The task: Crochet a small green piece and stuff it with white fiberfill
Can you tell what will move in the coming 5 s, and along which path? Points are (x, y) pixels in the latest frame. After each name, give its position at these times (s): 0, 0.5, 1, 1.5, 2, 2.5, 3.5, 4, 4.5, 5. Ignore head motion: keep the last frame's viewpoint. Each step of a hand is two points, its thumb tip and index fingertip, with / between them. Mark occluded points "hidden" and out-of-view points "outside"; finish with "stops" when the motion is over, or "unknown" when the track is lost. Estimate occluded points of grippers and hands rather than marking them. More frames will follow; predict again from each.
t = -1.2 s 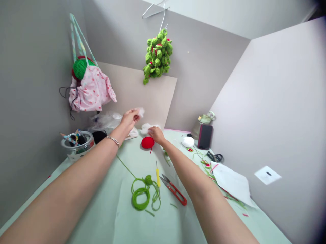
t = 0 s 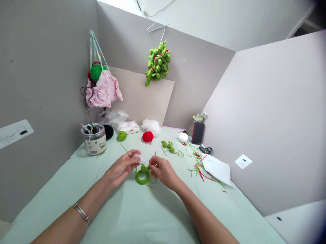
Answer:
small green crochet piece: (145, 168) (148, 167) (145, 167) (146, 163) (145, 162) (142, 162) (142, 160) (143, 163) stops
tuft of white fiberfill: (140, 159) (141, 169) (139, 159) (143, 166) (144, 167) (142, 169) (142, 165) (144, 171) (141, 169) (143, 171)
left hand: (142, 157)/(140, 153) (146, 170)/(148, 163) (144, 163)/(142, 157) (148, 166)/(145, 165) (148, 164)/(147, 162) (145, 165)/(144, 162) (145, 164)/(142, 160) (148, 164)/(143, 162) (145, 161)/(144, 162) (149, 164)/(144, 163)
right hand: (153, 167)/(151, 168) (150, 164)/(149, 166) (148, 167)/(147, 167) (149, 164)/(149, 163) (148, 166)/(147, 165) (146, 167)/(149, 176) (143, 165)/(150, 171) (146, 167)/(150, 171) stops

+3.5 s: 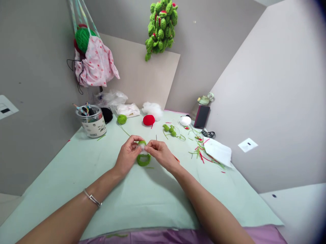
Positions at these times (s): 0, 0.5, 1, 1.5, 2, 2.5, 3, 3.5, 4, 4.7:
small green crochet piece: (142, 143) (143, 146) (144, 145) (144, 146) (146, 145) (142, 147) (144, 146) (143, 150) (145, 148) (142, 146)
left hand: (145, 146)/(142, 142) (148, 147)/(143, 145) (145, 143)/(144, 144) (149, 147)/(144, 145) (147, 143)/(146, 144) (147, 144)/(143, 144) (151, 147)/(144, 145) (146, 143)/(147, 144) (152, 147)/(145, 149) (150, 148)/(146, 145)
right hand: (143, 147)/(151, 153) (147, 149)/(150, 153) (147, 150)/(150, 153) (148, 149)/(149, 153) (147, 148)/(151, 152) (144, 155)/(149, 156) (149, 146)/(151, 152) (145, 154)/(149, 155) (149, 145)/(151, 152) (147, 150)/(151, 155)

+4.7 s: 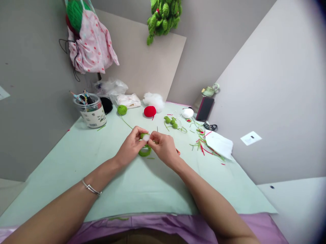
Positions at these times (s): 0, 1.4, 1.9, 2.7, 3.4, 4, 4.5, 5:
left hand: (151, 139)/(147, 135) (148, 137)/(143, 133) (152, 136)/(147, 133) (148, 133)/(146, 133) (148, 137)/(144, 135) (152, 136)/(145, 134) (146, 131)/(142, 130) (150, 136)/(143, 132)

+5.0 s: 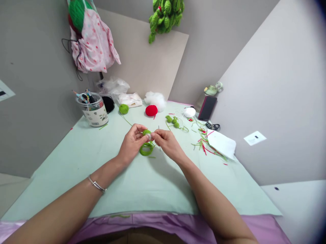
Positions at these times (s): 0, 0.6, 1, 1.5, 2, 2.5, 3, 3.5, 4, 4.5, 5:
small green crochet piece: (146, 134) (147, 133) (143, 134) (147, 135) (143, 135) (146, 130) (142, 131) (141, 129) (138, 129) stops
yellow crochet hook: (159, 133) (159, 133) (159, 133) (159, 133) (159, 133) (159, 133) (159, 133) (159, 137) (161, 129) (151, 146) (153, 146)
left hand: (151, 135)/(144, 131) (151, 134)/(145, 132) (149, 133)/(143, 132) (153, 135)/(152, 132) (147, 131)/(145, 132) (148, 132)/(150, 125) (146, 132)/(146, 128) (144, 131)/(143, 125) (143, 131)/(143, 125) (141, 132)/(141, 125) (142, 132)/(144, 128)
right hand: (150, 134)/(152, 142) (149, 136)/(152, 143) (148, 142)/(148, 147) (150, 136)/(154, 142) (146, 142)/(148, 146) (147, 132)/(149, 142) (141, 138)/(143, 146) (159, 133)/(160, 134) (161, 126)/(156, 124) (145, 140)/(139, 143) (146, 138)/(141, 141)

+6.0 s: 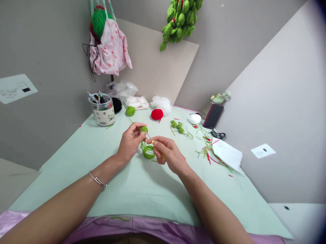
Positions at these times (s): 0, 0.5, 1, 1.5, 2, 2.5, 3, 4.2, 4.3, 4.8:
small green crochet piece: (144, 130) (146, 132) (144, 131) (145, 131) (143, 127) (150, 134) (153, 138) (150, 141) (149, 140) (154, 140)
yellow crochet hook: (159, 150) (160, 151) (157, 151) (165, 150) (168, 144) (166, 137) stops
left hand: (148, 132)/(146, 127) (150, 135)/(148, 132) (144, 133)/(148, 130) (144, 132)/(150, 131) (145, 128)/(146, 123) (153, 135)/(152, 131) (157, 139)/(151, 136) (158, 142)/(155, 140) (157, 140)/(155, 141) (158, 138)/(157, 139)
right hand: (152, 142)/(147, 144) (153, 141)/(149, 144) (150, 143)/(146, 145) (154, 142)/(148, 146) (162, 139)/(157, 142) (150, 141)/(152, 143) (157, 139)/(158, 146) (154, 144)/(155, 151) (154, 145)/(154, 151) (155, 142)/(158, 146)

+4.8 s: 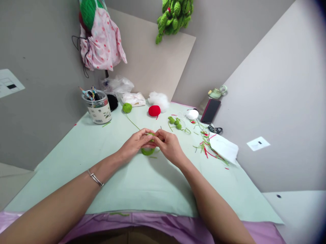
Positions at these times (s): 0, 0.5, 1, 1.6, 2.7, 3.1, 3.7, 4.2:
small green crochet piece: (151, 136) (146, 137) (150, 134) (148, 132) (136, 125) (119, 112) (140, 125) (147, 130)
yellow crochet hook: (162, 133) (162, 133) (162, 133) (162, 133) (162, 133) (162, 133) (164, 136) (169, 141)
left hand: (155, 134)/(154, 135) (154, 139)/(152, 136) (153, 135)/(157, 131) (152, 134)/(156, 129) (140, 121)/(141, 119) (121, 109)/(122, 106) (143, 124)/(142, 122) (148, 128)/(148, 129)
right hand: (153, 138)/(155, 142) (149, 141)/(149, 148) (151, 139)/(153, 145) (151, 135)/(152, 142) (146, 137)/(142, 141) (143, 167)/(133, 173) (165, 135)/(164, 135) (165, 128)/(163, 127)

